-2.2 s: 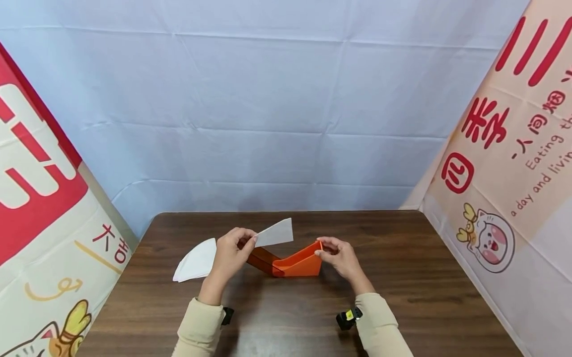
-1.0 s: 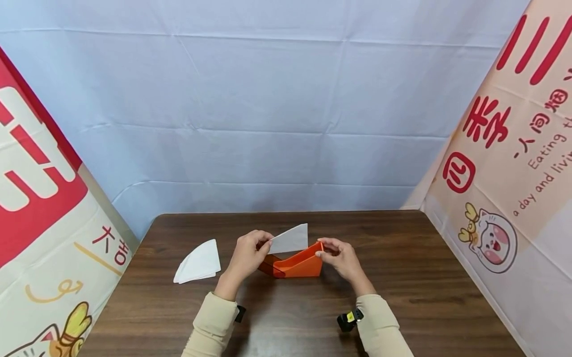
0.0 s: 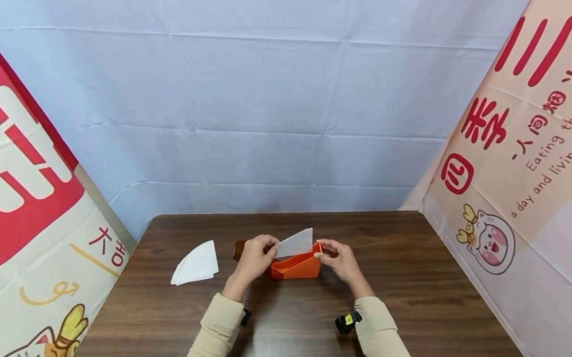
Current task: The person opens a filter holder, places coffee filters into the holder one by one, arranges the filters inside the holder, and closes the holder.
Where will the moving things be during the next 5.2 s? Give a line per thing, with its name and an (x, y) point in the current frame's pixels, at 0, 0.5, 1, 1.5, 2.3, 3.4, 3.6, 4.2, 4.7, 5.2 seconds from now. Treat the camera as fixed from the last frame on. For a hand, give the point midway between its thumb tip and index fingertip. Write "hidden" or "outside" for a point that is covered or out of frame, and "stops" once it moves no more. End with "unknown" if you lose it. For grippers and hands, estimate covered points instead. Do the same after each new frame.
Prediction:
white paper coffee filter: (297, 244) (298, 245) (299, 248) (300, 252) (300, 256) (301, 256) (301, 256) (296, 262) stops
left hand: (285, 246) (287, 246) (289, 249) (291, 252) (292, 257) (293, 258) (295, 257) (297, 259) (290, 261) (281, 256)

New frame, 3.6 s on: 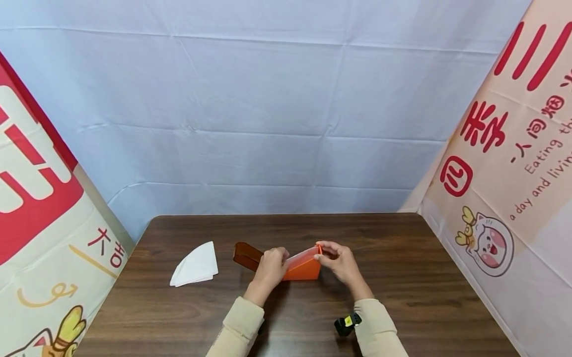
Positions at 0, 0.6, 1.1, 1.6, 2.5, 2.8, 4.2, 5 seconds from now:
left hand: (295, 258) (297, 261) (290, 262) (281, 257) (264, 247) (256, 247) (226, 253) (213, 257)

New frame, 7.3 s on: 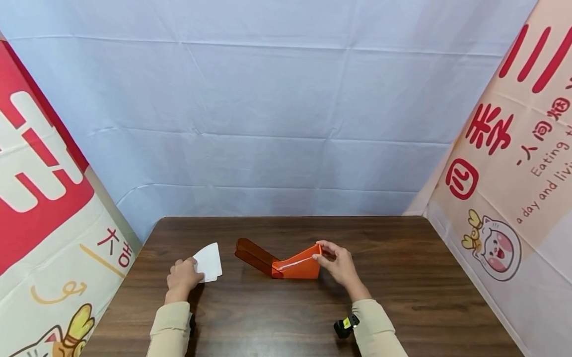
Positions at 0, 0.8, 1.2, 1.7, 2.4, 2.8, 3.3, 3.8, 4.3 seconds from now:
white paper coffee filter: (208, 261) (209, 261) (209, 262) (209, 262) (209, 247) (209, 247) (210, 245) (216, 238) (222, 230)
left hand: (205, 269) (201, 267) (200, 256) (201, 257) (198, 246) (198, 245) (199, 244) (205, 238) (210, 232)

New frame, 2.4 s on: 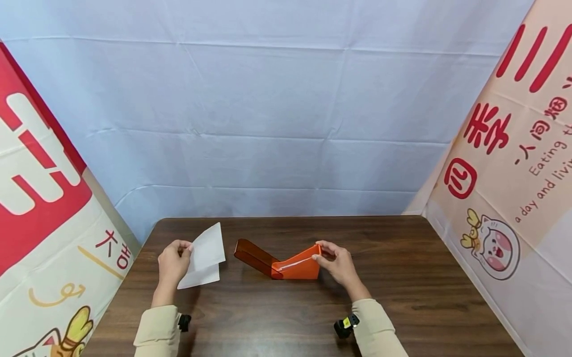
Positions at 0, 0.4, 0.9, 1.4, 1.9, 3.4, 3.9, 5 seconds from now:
white paper coffee filter: (208, 248) (208, 249) (209, 246) (215, 239) (221, 231) (247, 229) (256, 232) (275, 234)
left hand: (197, 247) (197, 246) (198, 245) (204, 239) (209, 233) (234, 230) (242, 232) (262, 233)

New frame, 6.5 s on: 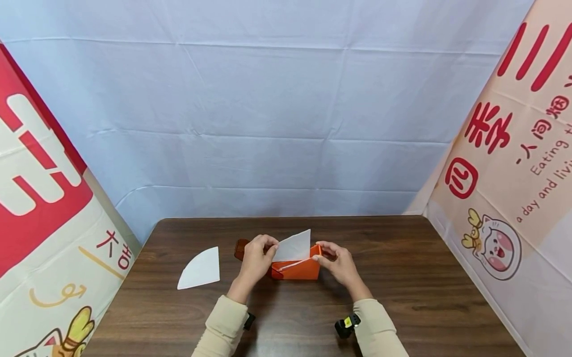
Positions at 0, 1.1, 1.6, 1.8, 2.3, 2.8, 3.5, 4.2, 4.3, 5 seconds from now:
white paper coffee filter: (295, 248) (301, 254) (299, 257) (299, 257) (300, 260) stops
left hand: (284, 245) (293, 254) (293, 257) (293, 258) (293, 261) (295, 262) (298, 264) (293, 265) (292, 265) (279, 260)

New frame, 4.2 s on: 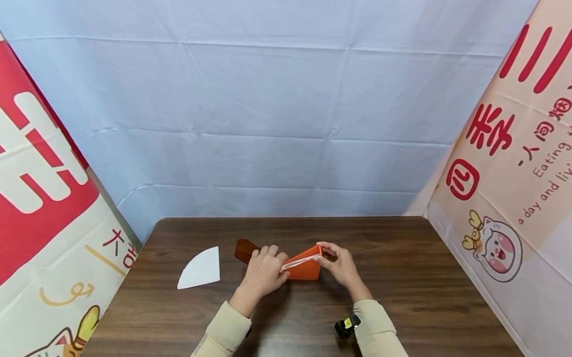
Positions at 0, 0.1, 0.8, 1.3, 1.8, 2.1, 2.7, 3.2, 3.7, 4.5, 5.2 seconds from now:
white paper coffee filter: (201, 269) (201, 269) (201, 269) (201, 269) (201, 269) (201, 269) (201, 269) (201, 269) (201, 269) (216, 263) (212, 265)
left hand: (294, 265) (293, 265) (280, 260) (271, 257) (259, 252) (253, 253) (243, 251) (235, 253) (229, 254) (216, 258) (206, 265)

